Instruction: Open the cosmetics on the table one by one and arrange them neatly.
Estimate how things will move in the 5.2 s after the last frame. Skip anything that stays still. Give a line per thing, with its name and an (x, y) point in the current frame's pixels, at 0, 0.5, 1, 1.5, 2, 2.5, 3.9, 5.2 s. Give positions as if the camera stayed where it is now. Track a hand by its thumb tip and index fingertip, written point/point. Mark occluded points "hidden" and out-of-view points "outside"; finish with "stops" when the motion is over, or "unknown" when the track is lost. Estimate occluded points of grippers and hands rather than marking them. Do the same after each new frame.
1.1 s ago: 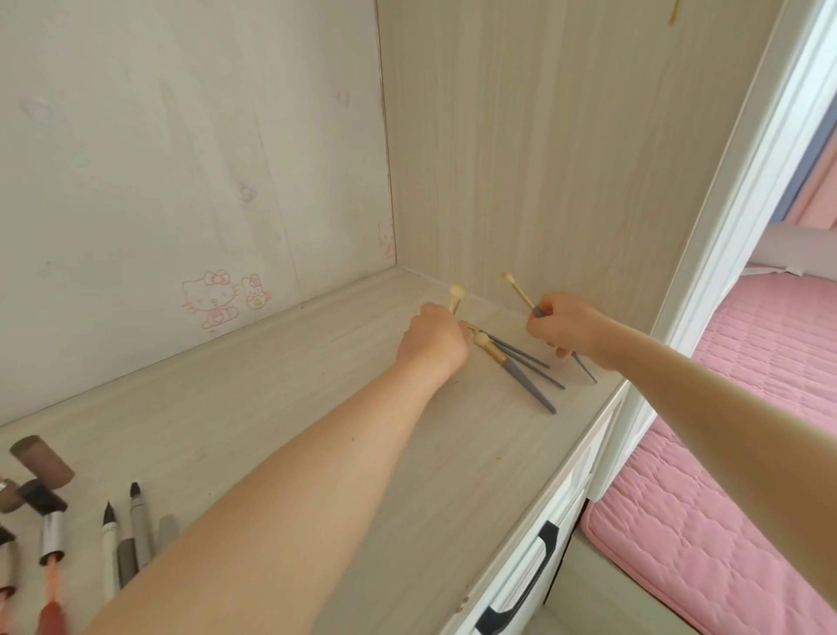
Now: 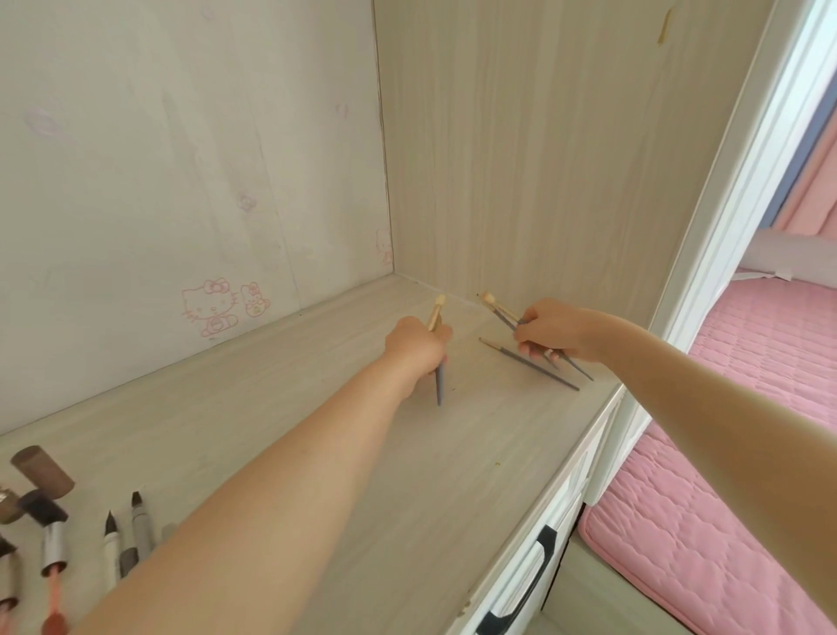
bunch of thick gray makeup brushes: (437, 351) (420, 364) (358, 390) (89, 517) outside outside hidden hidden
bunch of slim gray makeup brushes: (534, 335) (533, 342) (492, 341) (313, 427) outside outside outside outside
left hand: (443, 328)/(440, 346) (421, 344)/(434, 358) (370, 368)/(387, 380) (139, 461)/(171, 471) outside outside outside unknown
right hand: (521, 341)/(521, 352) (518, 359)/(529, 357) (484, 350)/(475, 354) (303, 427)/(273, 438) outside outside outside outside

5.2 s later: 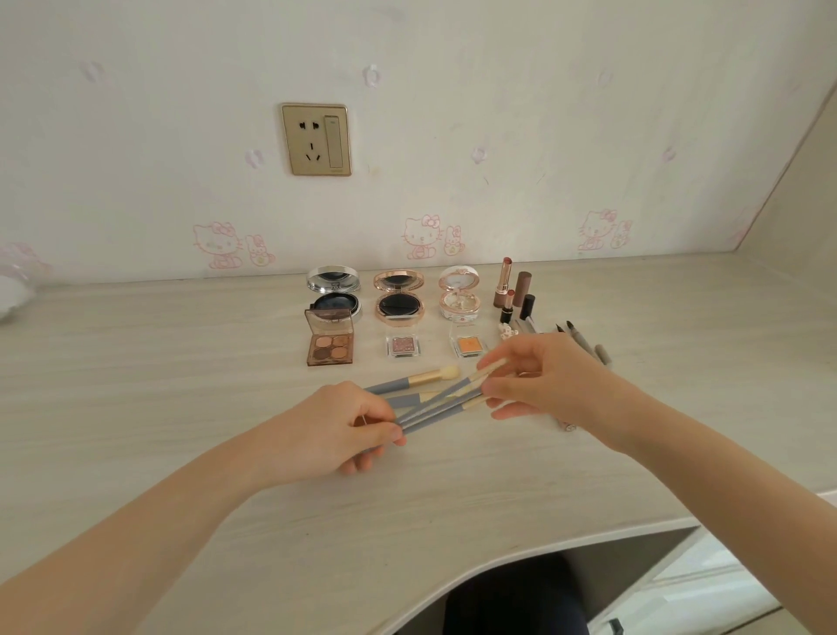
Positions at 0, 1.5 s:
bunch of slim gray makeup brushes: (438, 407) (415, 420)
left hand: (398, 430)/(398, 448) (381, 432)/(391, 426)
right hand: (483, 389)/(478, 375) (465, 426)/(457, 421)

